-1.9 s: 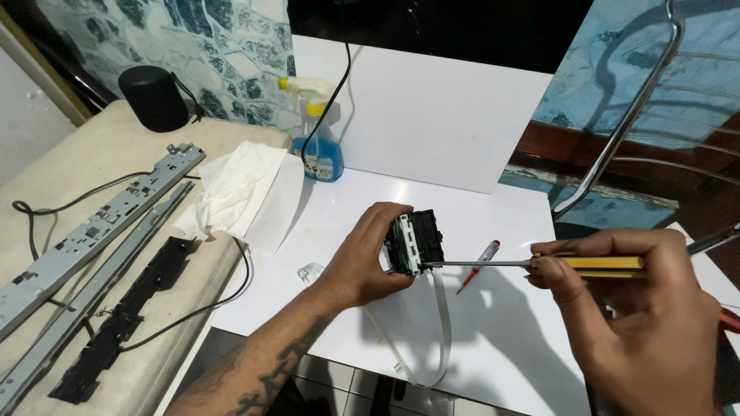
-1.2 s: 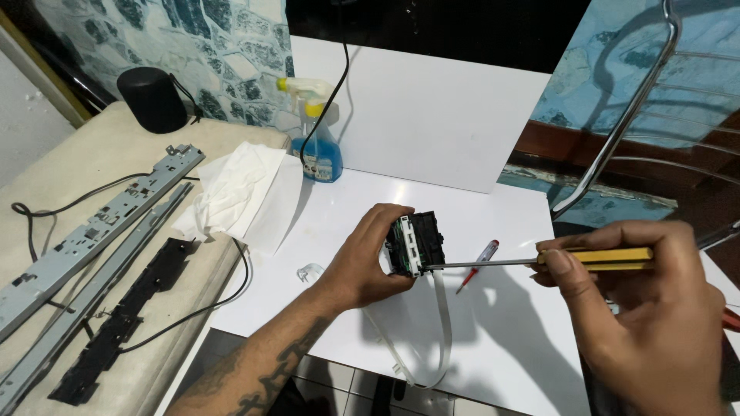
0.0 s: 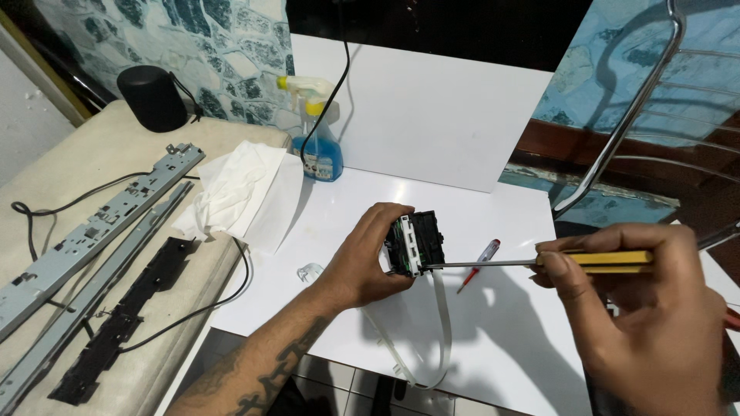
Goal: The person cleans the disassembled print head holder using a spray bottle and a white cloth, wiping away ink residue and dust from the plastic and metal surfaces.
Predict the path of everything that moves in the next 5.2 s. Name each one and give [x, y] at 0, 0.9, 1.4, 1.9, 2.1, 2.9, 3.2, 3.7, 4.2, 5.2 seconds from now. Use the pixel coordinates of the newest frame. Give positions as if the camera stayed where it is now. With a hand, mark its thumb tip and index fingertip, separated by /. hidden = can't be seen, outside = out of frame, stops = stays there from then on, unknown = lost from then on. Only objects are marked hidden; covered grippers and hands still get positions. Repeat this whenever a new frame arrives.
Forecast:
black print head holder with ribbon cable: [415, 244] [413, 245] [412, 246] [411, 244] [409, 243] [406, 237] [403, 236] [401, 237] [406, 241] [414, 244]
long screwdriver with yellow and black handle: [543, 262] [513, 295] [528, 274] [516, 284] [515, 283] [630, 253] [585, 289] [532, 298] [504, 279] [504, 279]
right hand: [556, 252]/[599, 243] [503, 313]/[521, 284] [521, 276]/[558, 266] [520, 318]/[513, 292] [510, 308]/[520, 279] [602, 284]/[624, 266] [592, 317]/[609, 314] [526, 331]/[540, 308] [607, 273]/[612, 263] [493, 247]/[505, 238]

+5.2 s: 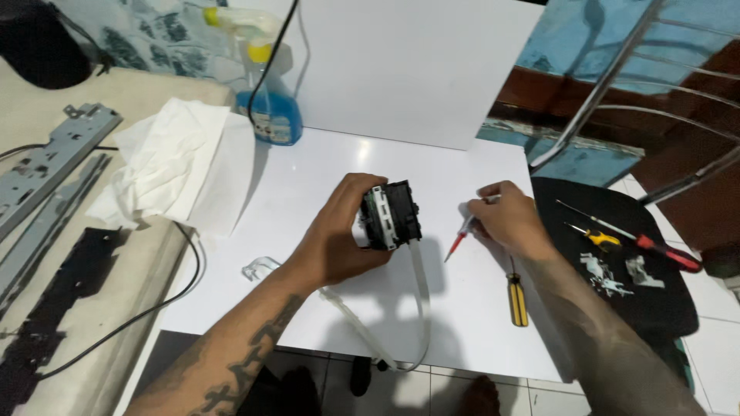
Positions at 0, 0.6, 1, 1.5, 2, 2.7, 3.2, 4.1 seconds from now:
small red tester screwdriver with clear handle: [464, 231] [457, 262] [451, 286] [423, 284] [416, 280] [396, 262] [394, 261] hidden
left hand: [385, 244]/[383, 185] [383, 246]/[388, 183] [390, 237]/[388, 185] [389, 239]/[388, 188] [384, 238]/[388, 191] [381, 233]/[391, 193] [388, 242]/[397, 202] [381, 244]/[392, 191]
right hand: [470, 208]/[481, 198] [507, 273]/[473, 277] [472, 291]/[471, 286] [450, 283]/[444, 263] [453, 279]/[446, 252] [445, 279]/[423, 246] [459, 280]/[422, 251] [462, 260]/[414, 244]

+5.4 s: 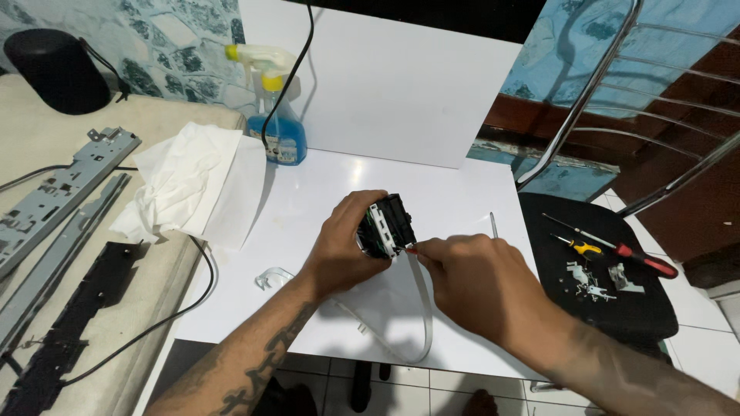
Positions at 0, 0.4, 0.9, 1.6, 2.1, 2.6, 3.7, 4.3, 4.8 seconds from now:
black print head holder with ribbon cable: [386, 226] [388, 228] [390, 234] [388, 223] [389, 226] [392, 233] [402, 240] [413, 244] [429, 260]
small red tester screwdriver with clear handle: [412, 250] [412, 251] [414, 255] [434, 235] [449, 236] [445, 225] [444, 228] [456, 221] [461, 222]
left hand: [381, 253]/[388, 197] [383, 256]/[390, 199] [386, 261]/[396, 206] [385, 251]/[389, 190] [396, 250]/[384, 186] [406, 258]/[378, 192] [421, 265]/[390, 217] [433, 304]/[408, 213] [406, 239]/[416, 230]
right hand: [432, 257]/[419, 258] [433, 259]/[419, 254] [435, 256]/[424, 258] [460, 256]/[435, 229] [443, 246]/[437, 226] [425, 238]/[422, 235] [427, 245]/[429, 248] [427, 253]/[439, 248] [443, 258]/[449, 244]

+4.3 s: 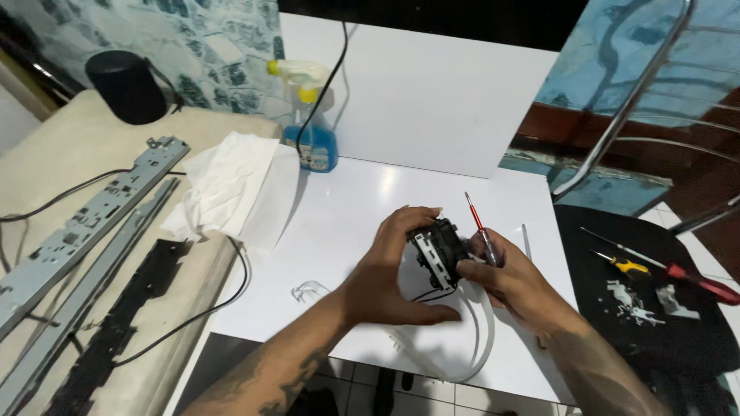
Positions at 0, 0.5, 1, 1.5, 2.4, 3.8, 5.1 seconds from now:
black print head holder with ribbon cable: [438, 254] [454, 271] [438, 284] [427, 296] [420, 266] [414, 251] [400, 238]
small red tester screwdriver with clear handle: [483, 233] [488, 234] [466, 238] [453, 243] [507, 266] [485, 228] [467, 255]
left hand: [456, 316]/[433, 224] [430, 249]/[441, 241] [425, 253]/[452, 249] [433, 261]/[455, 264] [408, 225]/[438, 244] [389, 197]/[441, 219] [363, 188]/[415, 201]
right hand: [452, 264]/[465, 260] [468, 271]/[475, 256] [463, 280]/[446, 256] [440, 282]/[433, 268] [460, 276]/[472, 268] [445, 251]/[457, 243] [479, 261]/[465, 247]

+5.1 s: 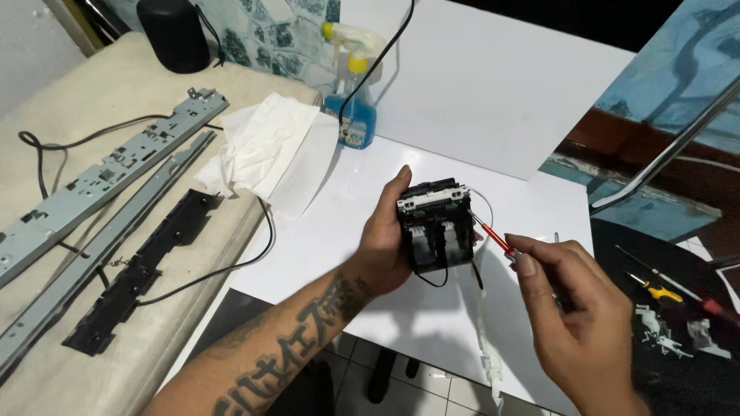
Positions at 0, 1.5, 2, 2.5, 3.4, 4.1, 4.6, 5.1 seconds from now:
black print head holder with ribbon cable: [437, 225] [443, 221] [435, 228] [429, 224] [436, 247] stops
small red tester screwdriver with clear handle: [512, 253] [485, 266] [473, 277] [527, 259] [556, 244] [540, 240] [502, 254] [497, 262]
left hand: [408, 168]/[459, 190] [409, 177]/[451, 210] [386, 169]/[442, 199] [381, 164]/[454, 187] [401, 208]/[463, 227] [402, 207]/[462, 226] [398, 200]/[461, 222] [400, 201]/[460, 223]
right hand: [525, 260]/[511, 244] [497, 271]/[489, 264] [482, 285]/[479, 277] [544, 266]/[539, 252] [571, 249]/[568, 241] [550, 250]/[549, 229] [511, 264]/[514, 242] [498, 278]/[508, 249]

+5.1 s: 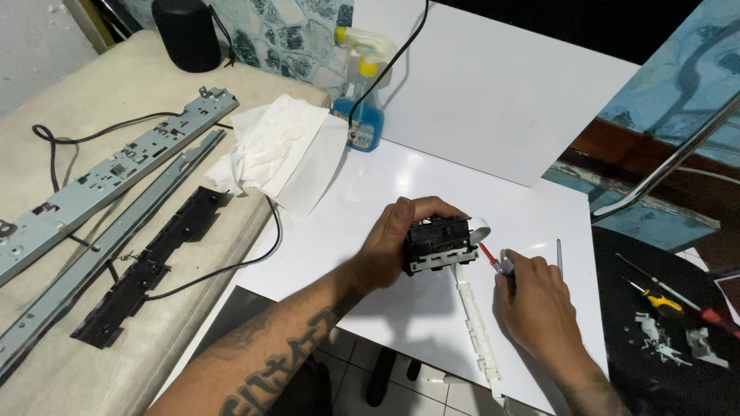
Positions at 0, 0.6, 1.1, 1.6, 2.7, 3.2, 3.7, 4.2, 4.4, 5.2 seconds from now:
black print head holder with ribbon cable: [441, 244] [439, 234] [440, 209] [442, 206] [416, 217] [415, 212] [423, 219] [456, 228] [469, 232] hidden
small red tester screwdriver with clear handle: [498, 266] [476, 279] [476, 279] [476, 279] [476, 279] [476, 279] [476, 279] [476, 279] hidden hidden
crumpled white cloth: [269, 143] [269, 143] [269, 143] [248, 164] [353, 84] [421, 94] [493, 105] [490, 146] [338, 94] [272, 140]
left hand: [409, 201]/[466, 225] [419, 188]/[458, 218] [421, 173]/[451, 205] [418, 180]/[437, 185] [386, 172]/[444, 200] [379, 155]/[430, 191] [388, 165]/[424, 193] [401, 166]/[442, 199] [433, 193]/[458, 219] [436, 221]/[449, 227]
right hand: [500, 281]/[509, 253] [520, 263]/[535, 236] [258, 171]/[246, 160] [227, 155]/[222, 157] [374, 14]/outside unknown

